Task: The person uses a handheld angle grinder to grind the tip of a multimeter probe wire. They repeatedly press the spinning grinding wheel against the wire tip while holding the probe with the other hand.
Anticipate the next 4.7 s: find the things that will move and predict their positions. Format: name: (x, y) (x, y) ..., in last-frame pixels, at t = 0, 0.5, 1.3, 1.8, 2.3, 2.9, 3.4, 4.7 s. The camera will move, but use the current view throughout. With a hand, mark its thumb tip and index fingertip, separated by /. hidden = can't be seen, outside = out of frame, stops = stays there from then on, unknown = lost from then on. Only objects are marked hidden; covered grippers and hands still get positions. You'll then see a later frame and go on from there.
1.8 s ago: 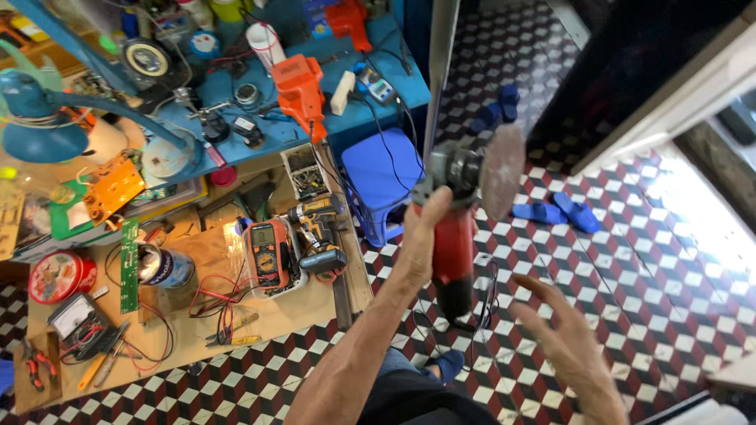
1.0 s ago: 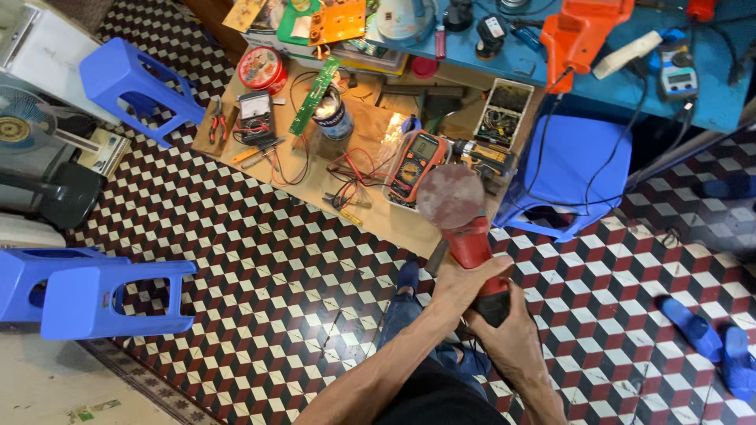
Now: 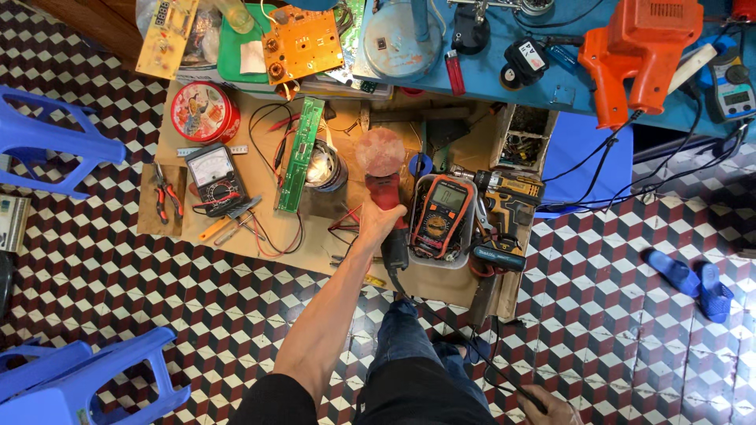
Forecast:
black grinder power cord: (478, 352) (457, 349) (432, 306) (525, 371) outside outside outside hidden
left hand: (412, 199)/(400, 183) (394, 195)/(369, 189) (521, 321)/(501, 327) (457, 284)/(434, 313) outside (413, 384)/(407, 392) (503, 331)/(500, 328) (479, 327)/(459, 322)
right hand: (506, 383)/(503, 374) (482, 384)/(482, 374) (482, 356)/(485, 352) (602, 399)/(613, 393) outside (743, 368)/(749, 352) unknown

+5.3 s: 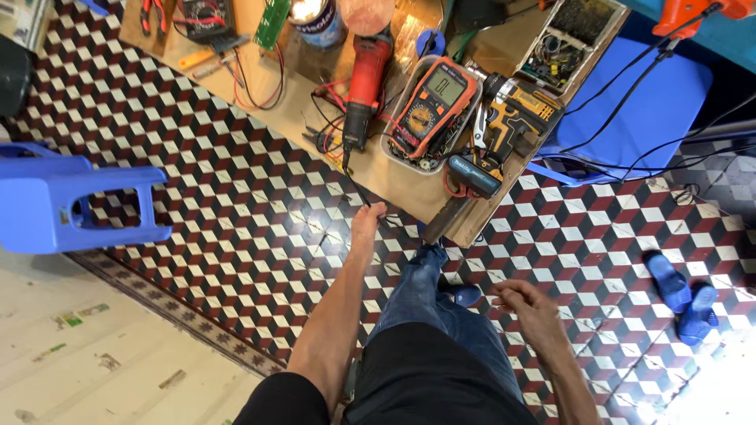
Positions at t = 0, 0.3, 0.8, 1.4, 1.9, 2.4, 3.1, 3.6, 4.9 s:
black grinder power cord: (359, 192) (383, 233) (415, 250) (514, 265) (508, 246) (551, 336) (600, 314) (634, 272) (576, 179)
left hand: (391, 184)/(392, 198) (420, 249)/(420, 255) (376, 235)/(394, 238) (549, 289)/(542, 283) (408, 229)/(412, 248) (697, 354)/(673, 385) (559, 404)/(544, 399) (713, 241)/outside outside
right hand: (498, 276)/(485, 274) (474, 288)/(461, 303) (596, 277)/(550, 290) (717, 374)/(676, 355) outside outside outside outside outside

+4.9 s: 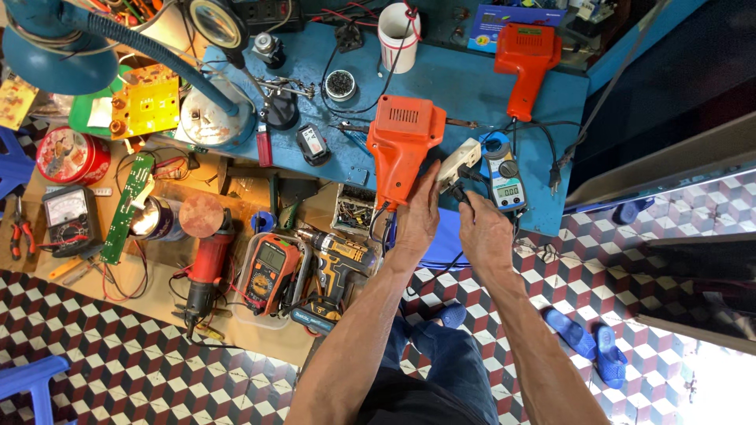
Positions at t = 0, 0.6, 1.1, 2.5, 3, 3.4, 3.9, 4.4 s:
red angle grinder: (209, 257) (209, 257) (209, 257) (216, 252) (219, 292) outside outside outside
black grinder power cord: (439, 274) (442, 268) outside stops
white power strip: (458, 163) (459, 163) (464, 164) (486, 163) stops
left hand: (444, 162)/(445, 135) (445, 164)/(445, 138) (455, 170)/(454, 138) (236, 282)/(208, 273) (224, 349)/(221, 340) outside outside outside
right hand: (456, 189)/(462, 173) (451, 178)/(454, 162) (450, 184)/(464, 157) outside/(367, 420) (283, 399)/(290, 383) outside/(412, 377) outside outside

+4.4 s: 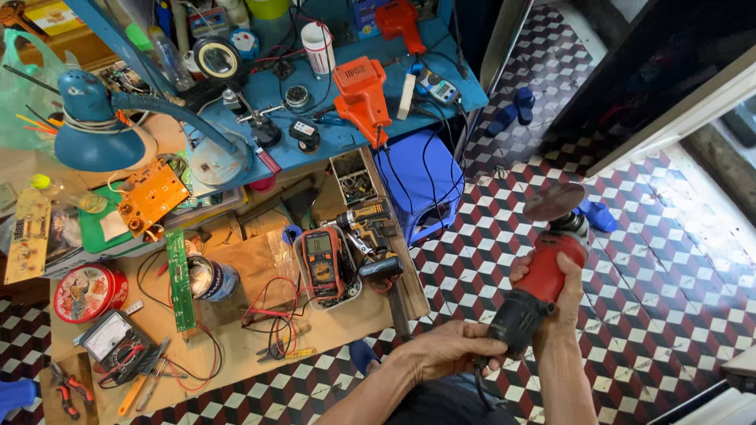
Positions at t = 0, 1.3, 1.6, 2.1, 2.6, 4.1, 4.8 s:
red angle grinder: (545, 272) (552, 263) (555, 258) (586, 250) (588, 234) (576, 160) (569, 158)
left hand: (504, 345)/(512, 345) (513, 338)/(514, 336) (514, 331)/(512, 320) (537, 328)/(523, 297) (542, 313)/(535, 292) (544, 237)/(532, 227) (546, 238)/(532, 224)
right hand: (562, 251)/(535, 246) (556, 253)/(536, 251) (554, 244)/(540, 244) (577, 241)/(568, 244) (586, 231)/(580, 236) (576, 167)/(568, 179) (569, 161)/(556, 172)

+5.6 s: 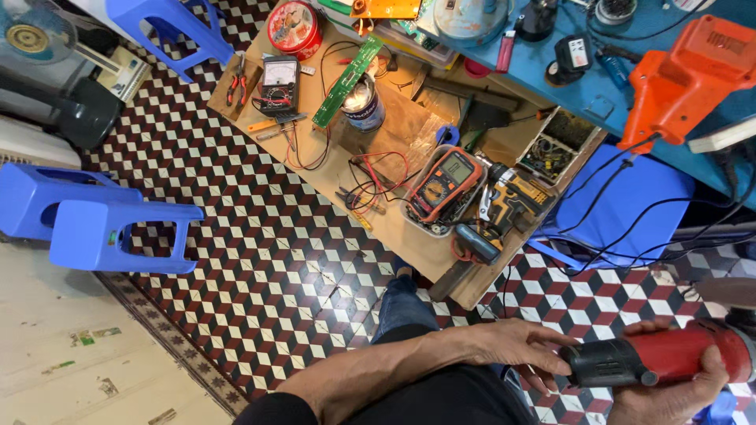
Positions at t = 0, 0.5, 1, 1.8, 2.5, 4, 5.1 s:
red angle grinder: (671, 355) (599, 348) (533, 341) (526, 379) (522, 331) (489, 276) (443, 221)
red multimeter probe: (371, 172) (371, 172) (371, 172) (378, 182) (294, 121) (374, 167) (378, 141)
left hand: (566, 369)/(579, 349) (497, 357)/(519, 353) (452, 358)/(473, 338) (383, 160)/(374, 175) (304, 120)/(295, 112) (369, 155)/(383, 177) (372, 144)/(383, 150)
right hand: (717, 350)/(699, 323) (631, 338)/(631, 317) (569, 320)/(559, 309) (557, 361)/(541, 355) (548, 323)/(537, 314) (509, 260)/(500, 257) (455, 194)/(451, 200)

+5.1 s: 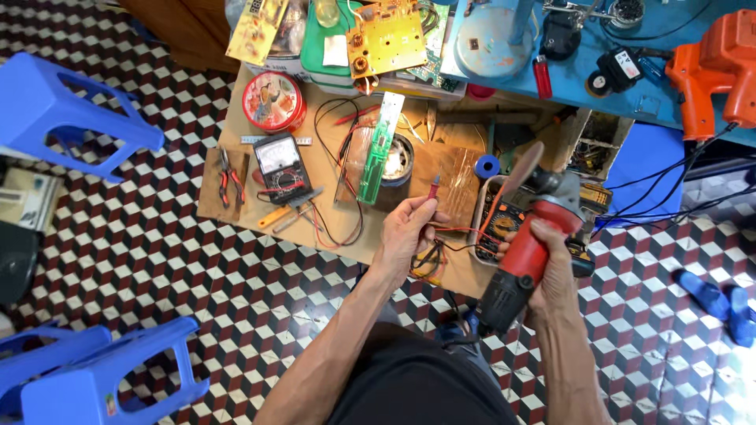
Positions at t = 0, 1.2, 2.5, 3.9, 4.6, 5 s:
red angle grinder: (528, 250) (558, 385) (486, 237) (480, 221) (505, 242) (528, 269)
red multimeter probe: (431, 194) (407, 212) (400, 172) stops
black multimeter probe: (429, 231) (429, 231) (434, 179) (441, 168) (388, 99) outside
left hand: (430, 200)/(436, 201) (418, 237)/(421, 211) (429, 199)/(436, 211) (432, 189)/(441, 201) (411, 114)/(418, 117) outside
right hand: (537, 222)/(519, 225) (581, 371)/(561, 366) (496, 214)/(489, 214) (486, 196)/(480, 198) (518, 224)/(505, 224) (546, 253)/(526, 251)

